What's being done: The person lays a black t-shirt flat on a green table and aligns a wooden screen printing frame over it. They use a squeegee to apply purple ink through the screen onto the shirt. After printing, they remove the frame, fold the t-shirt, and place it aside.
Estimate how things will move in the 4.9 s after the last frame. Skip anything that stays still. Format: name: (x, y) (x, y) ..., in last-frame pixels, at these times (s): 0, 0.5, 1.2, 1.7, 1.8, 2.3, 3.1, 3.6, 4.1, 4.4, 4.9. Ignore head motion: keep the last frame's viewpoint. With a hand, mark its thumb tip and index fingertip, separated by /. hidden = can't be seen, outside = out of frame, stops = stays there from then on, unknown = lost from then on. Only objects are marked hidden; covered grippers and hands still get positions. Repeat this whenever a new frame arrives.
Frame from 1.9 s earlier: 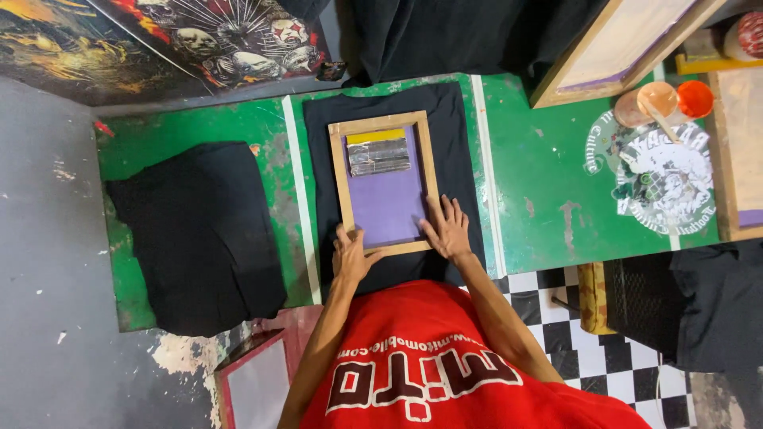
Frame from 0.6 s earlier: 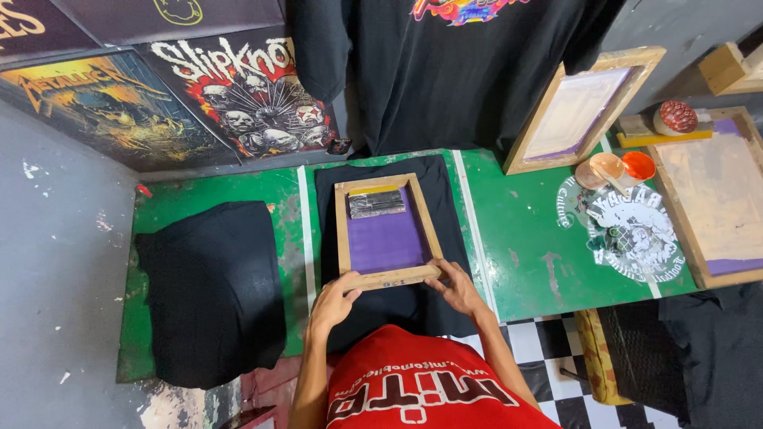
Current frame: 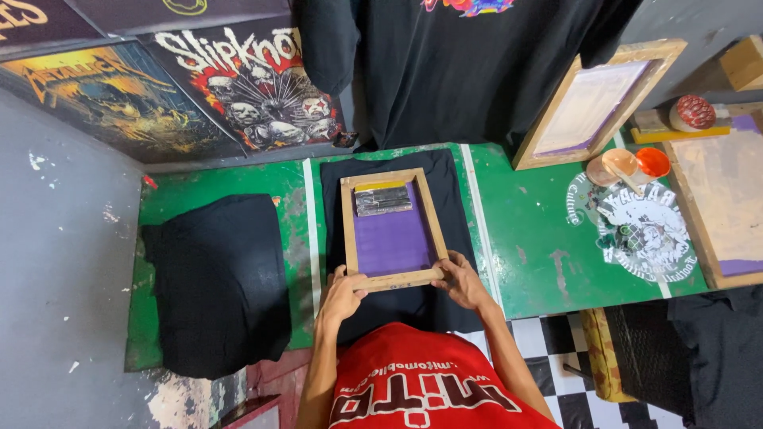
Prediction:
small squeegee with yellow blade: (383, 198) (383, 198) (387, 192) (386, 196) (386, 196) (394, 257) (390, 199) (396, 268) (385, 197) (388, 222) (392, 247)
left hand: (364, 291)/(366, 276) (370, 305)/(370, 293) (384, 226)/(392, 199) (388, 209)/(391, 190) (388, 208)/(390, 191) (397, 269)/(399, 248) (390, 215)/(395, 194) (402, 288)/(401, 262) (386, 211)/(391, 191) (391, 234)/(394, 214) (395, 269)/(398, 238)
right hand: (431, 284)/(433, 268) (432, 295)/(433, 281) (424, 227)/(431, 212) stops

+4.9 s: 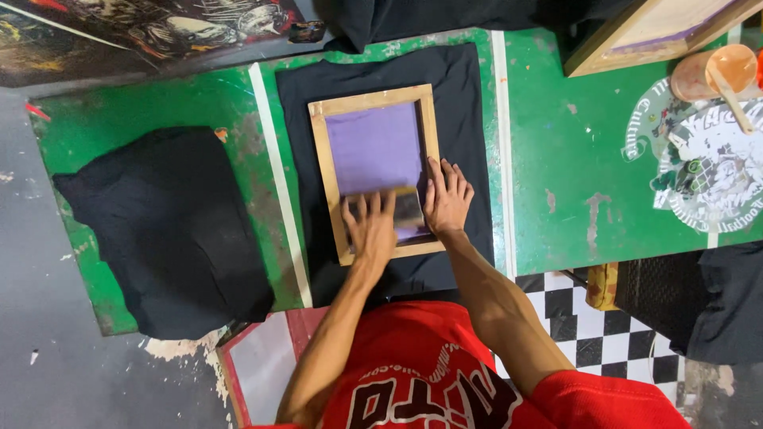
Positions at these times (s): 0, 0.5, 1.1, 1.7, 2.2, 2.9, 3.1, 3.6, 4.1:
small squeegee with yellow blade: (381, 210) (378, 145) (386, 232) (375, 139) (385, 208) (373, 134) (372, 138) (369, 148) (369, 148)
left hand: (386, 228)/(390, 192) (380, 165)/(387, 130) (391, 244)/(397, 216) (376, 157)/(384, 124) (386, 221)/(393, 190) (372, 153)/(380, 117) (371, 173)/(380, 123) (380, 248)/(363, 224) (354, 261)/(348, 242)
right hand: (429, 183)/(429, 159) (428, 185)/(429, 162) (428, 181)/(428, 158) (427, 186)/(428, 163) (429, 179)/(429, 156) (430, 184)/(431, 161) (430, 185)/(431, 162) (427, 187)/(428, 165) (413, 269)/(422, 231)

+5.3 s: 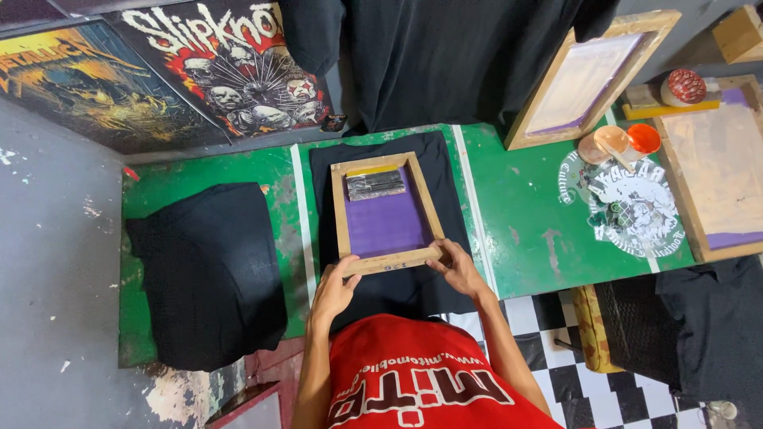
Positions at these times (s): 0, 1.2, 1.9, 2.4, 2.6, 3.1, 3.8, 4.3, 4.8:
small squeegee with yellow blade: (376, 182) (376, 182) (375, 185) (374, 177) (379, 203) (382, 210) (381, 207) (383, 221) (379, 183)
left hand: (357, 276)/(359, 257) (364, 288)/(363, 278) (368, 212)/(378, 178) (376, 197)/(379, 172) (382, 223)/(384, 195) (385, 239)/(385, 204) (382, 227)/(386, 201) (387, 249)/(386, 215) (379, 204)/(383, 177)
right hand: (427, 263)/(431, 245) (426, 278)/(429, 267) (421, 218)/(422, 203) stops

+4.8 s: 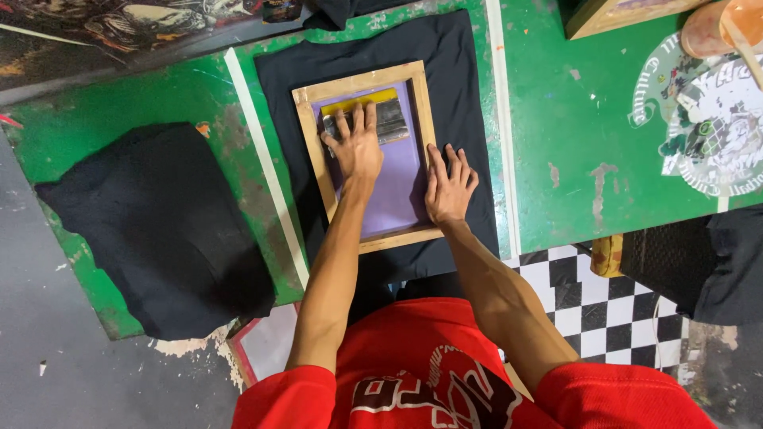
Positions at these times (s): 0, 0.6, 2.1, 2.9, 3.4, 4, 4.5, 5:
small wooden printing frame with purple screen: (370, 158) (369, 160) (369, 159) (368, 159) (368, 159) (369, 168) (373, 167) (373, 178)
small squeegee with yellow blade: (364, 119) (380, 222) (372, 182) (381, 214) (364, 130) (361, 125) stops
left hand: (367, 144)/(370, 103) (384, 241)/(386, 204) (381, 207)/(377, 165) (382, 231)/(387, 196) (371, 157)/(371, 111) (370, 199)/(359, 144) (361, 248)/(348, 227) (354, 259)/(348, 245)
right hand: (433, 170)/(430, 146) (430, 170)/(428, 146) (431, 169)/(429, 145) (429, 170)/(428, 145) (430, 169)/(428, 145) (429, 174)/(427, 151) (419, 199)/(426, 170) (428, 248)/(429, 231)

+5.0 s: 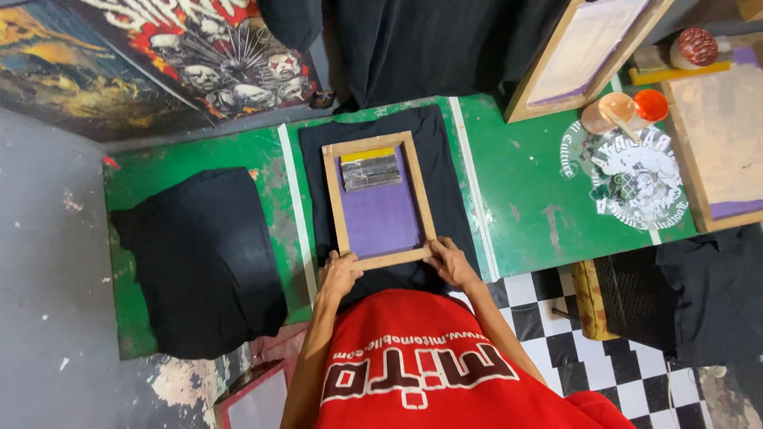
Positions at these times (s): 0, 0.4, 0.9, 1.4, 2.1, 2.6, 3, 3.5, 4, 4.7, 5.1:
small wooden printing frame with purple screen: (380, 201) (381, 187) (381, 186) (382, 195) (377, 201) (375, 206) (424, 207) (534, 202) (545, 191) (526, 167) (526, 167)
small squeegee with yellow blade: (371, 169) (371, 169) (371, 169) (371, 169) (371, 169) (371, 169) (429, 169) (535, 167) (518, 141) stops
left hand: (361, 272)/(357, 261) (353, 252)/(351, 237) (355, 250)/(352, 235) (364, 263)/(362, 252) (349, 208)/(333, 204) (356, 214)/(344, 210) (426, 226)/(414, 221) (547, 212)/(531, 207) (556, 195)/(538, 190) (541, 191)/(515, 190) (430, 199)/(411, 197)
right hand: (424, 260)/(424, 246) (427, 241)/(431, 223) (426, 238)/(430, 221) (427, 256)/(429, 241) (415, 200)/(428, 189) (426, 205)/(435, 192) (499, 207)/(503, 189) (615, 205)/(616, 199) (621, 196)/(627, 184) (602, 184)/(612, 167) (508, 187)/(520, 172)

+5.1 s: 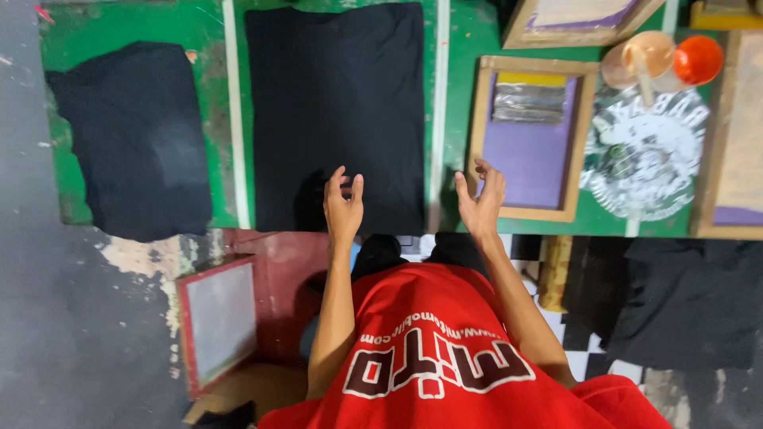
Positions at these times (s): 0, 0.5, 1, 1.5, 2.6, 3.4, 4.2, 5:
black t-shirt: (337, 119) (337, 119) (313, 125) (316, 144) (588, 321) (717, 310) stops
left hand: (360, 178)/(343, 168) (251, 162)/(238, 152) (225, 149)/(218, 147) (230, 155)/(231, 156) (629, 238)/(635, 230) outside (664, 319)/(659, 298) (348, 231)/(344, 216)
right hand: (457, 177)/(476, 162) (355, 153)/(371, 146) (378, 138)/(397, 135) (394, 168)/(394, 172) outside outside outside (423, 236)/(429, 217)

